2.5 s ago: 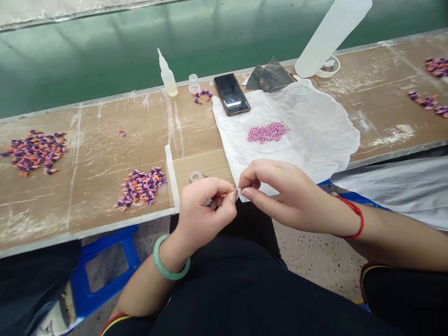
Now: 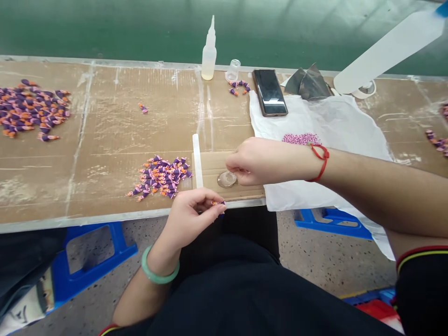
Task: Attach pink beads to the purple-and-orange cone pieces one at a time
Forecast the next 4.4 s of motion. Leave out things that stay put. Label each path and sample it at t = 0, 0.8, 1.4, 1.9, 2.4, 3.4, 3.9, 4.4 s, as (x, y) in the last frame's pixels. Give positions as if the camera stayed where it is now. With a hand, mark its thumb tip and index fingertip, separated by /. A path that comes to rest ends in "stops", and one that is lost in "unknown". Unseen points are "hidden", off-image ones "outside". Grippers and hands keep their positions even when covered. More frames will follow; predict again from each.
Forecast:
purple-and-orange cone piece: (221, 204) (224, 208) (240, 224) (247, 226) (249, 216) hidden hidden hidden
purple-and-orange cone piece: (143, 109) (143, 109) (143, 109) (143, 109) (143, 109) hidden hidden (158, 133)
tiny pink bead: (256, 205) (234, 201) (245, 218) hidden hidden hidden hidden hidden
left hand: (226, 207)/(224, 208) (231, 215)/(221, 208) (245, 230)/(239, 222) (254, 233)/(247, 229) (254, 224)/(252, 219) (148, 107)/(142, 108) (146, 123)/(142, 118) (155, 135)/(150, 139)
right hand: (239, 173)/(250, 173) (236, 206)/(244, 208) (250, 222)/(253, 229) (257, 222)/(254, 233) (259, 216)/(259, 224) (306, 159)/(295, 168) (311, 154)/(305, 158) (297, 156)/(295, 161)

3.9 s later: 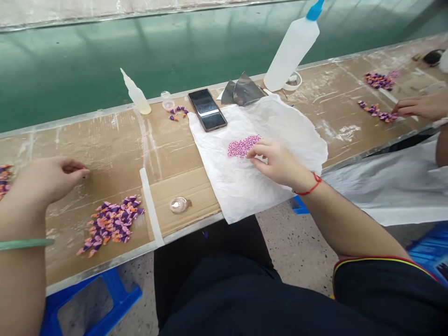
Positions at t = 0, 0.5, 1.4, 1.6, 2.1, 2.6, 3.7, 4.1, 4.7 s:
purple-and-orange cone piece: hidden (89, 188) (178, 233) (204, 235) hidden hidden (146, 250) (126, 257) (131, 268)
tiny pink bead: hidden hidden hidden hidden (227, 210) (222, 222) hidden hidden (147, 257)
left hand: (92, 174)/(85, 172) (89, 191)/(81, 197) (182, 232)/(183, 235) (202, 230)/(205, 237) (226, 214)/(228, 219) (221, 226)/(220, 233) (162, 245)/(164, 243) (146, 251)/(145, 250) (150, 263)/(147, 261)
right hand: (253, 159)/(250, 164) (244, 163)/(244, 168) (240, 163)/(241, 169) (241, 164)/(239, 171) (232, 203)/(232, 217) (226, 219)/(231, 226) (184, 200)/(189, 207) (160, 221)/(170, 227) (144, 264)/(157, 264)

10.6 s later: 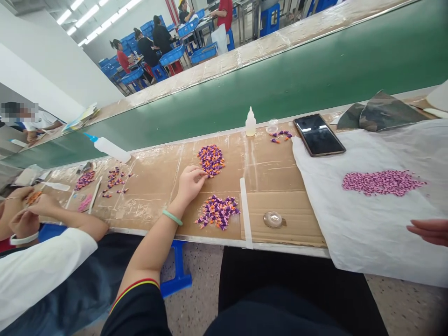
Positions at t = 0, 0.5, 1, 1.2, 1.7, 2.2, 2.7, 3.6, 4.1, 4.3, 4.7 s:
purple-and-orange cone piece: (206, 175) (211, 180) (217, 201) (257, 241) (310, 264) (308, 260) (310, 261) (318, 264) (321, 262) (323, 263) (371, 255)
left hand: (205, 176)/(206, 177) (213, 178)/(209, 181) (223, 210)/(221, 212) (257, 240)/(255, 245) (311, 258)/(304, 270) (308, 253)/(300, 266) (311, 253)/(303, 266) (317, 257)/(313, 269) (320, 254)/(314, 267) (321, 256)/(314, 269) (372, 245)/(367, 223)

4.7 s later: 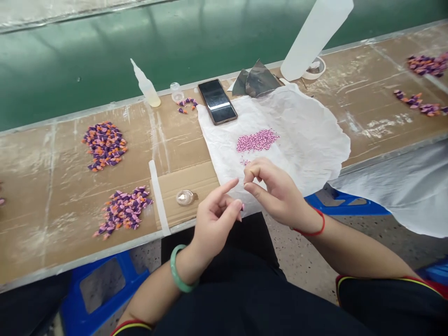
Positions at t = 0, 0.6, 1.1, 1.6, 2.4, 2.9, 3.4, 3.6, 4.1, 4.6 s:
purple-and-orange cone piece: (242, 209) (227, 228) (214, 228) (205, 232) (192, 239) (173, 270) (178, 254) (179, 248) (151, 239) (160, 233)
tiny pink bead: hidden hidden hidden hidden hidden hidden (183, 242) (178, 240) (164, 226) hidden
left hand: (240, 202)/(241, 182) (235, 218)/(235, 216) (217, 216)/(216, 221) (206, 216)/(213, 225) (193, 242)/(191, 245) (175, 263)/(179, 259) (175, 247)/(175, 264) (171, 243)/(175, 259) (150, 231)/(152, 239) (161, 231)/(162, 238)
right hand: (245, 182)/(251, 189) (240, 202)/(229, 218) (220, 209)/(219, 220) (208, 215)/(217, 220) (197, 234)/(202, 237) (184, 242)/(190, 255) (189, 238)/(191, 250) (184, 241)/(188, 251) (169, 223)/(176, 232) (189, 192)/(191, 195)

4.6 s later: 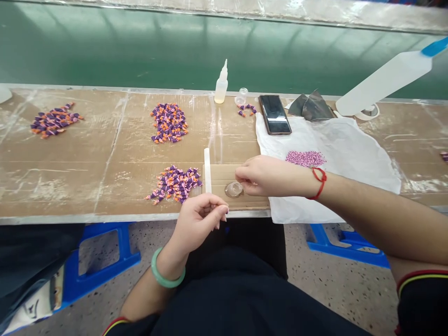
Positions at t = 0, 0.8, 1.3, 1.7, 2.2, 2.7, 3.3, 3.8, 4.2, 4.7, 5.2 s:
purple-and-orange cone piece: (226, 209) (223, 212) (223, 248) (256, 284) (268, 289) (263, 270) (256, 254) (152, 190) hidden hidden hidden
left hand: (231, 207)/(225, 214) (234, 223)/(223, 214) (226, 273)/(218, 246) (257, 297)/(251, 287) (269, 294)/(266, 293) (270, 281)/(259, 272) (264, 263)/(249, 255) (157, 192)/(153, 195) (148, 147)/(151, 145) (153, 148)/(154, 149) unknown
right hand: (246, 183)/(253, 185) (239, 192)/(248, 195) (233, 240)/(246, 241) (271, 267)/(291, 287) (276, 265)/(291, 289) (276, 260)/(292, 284) (266, 252)/(287, 274) unknown

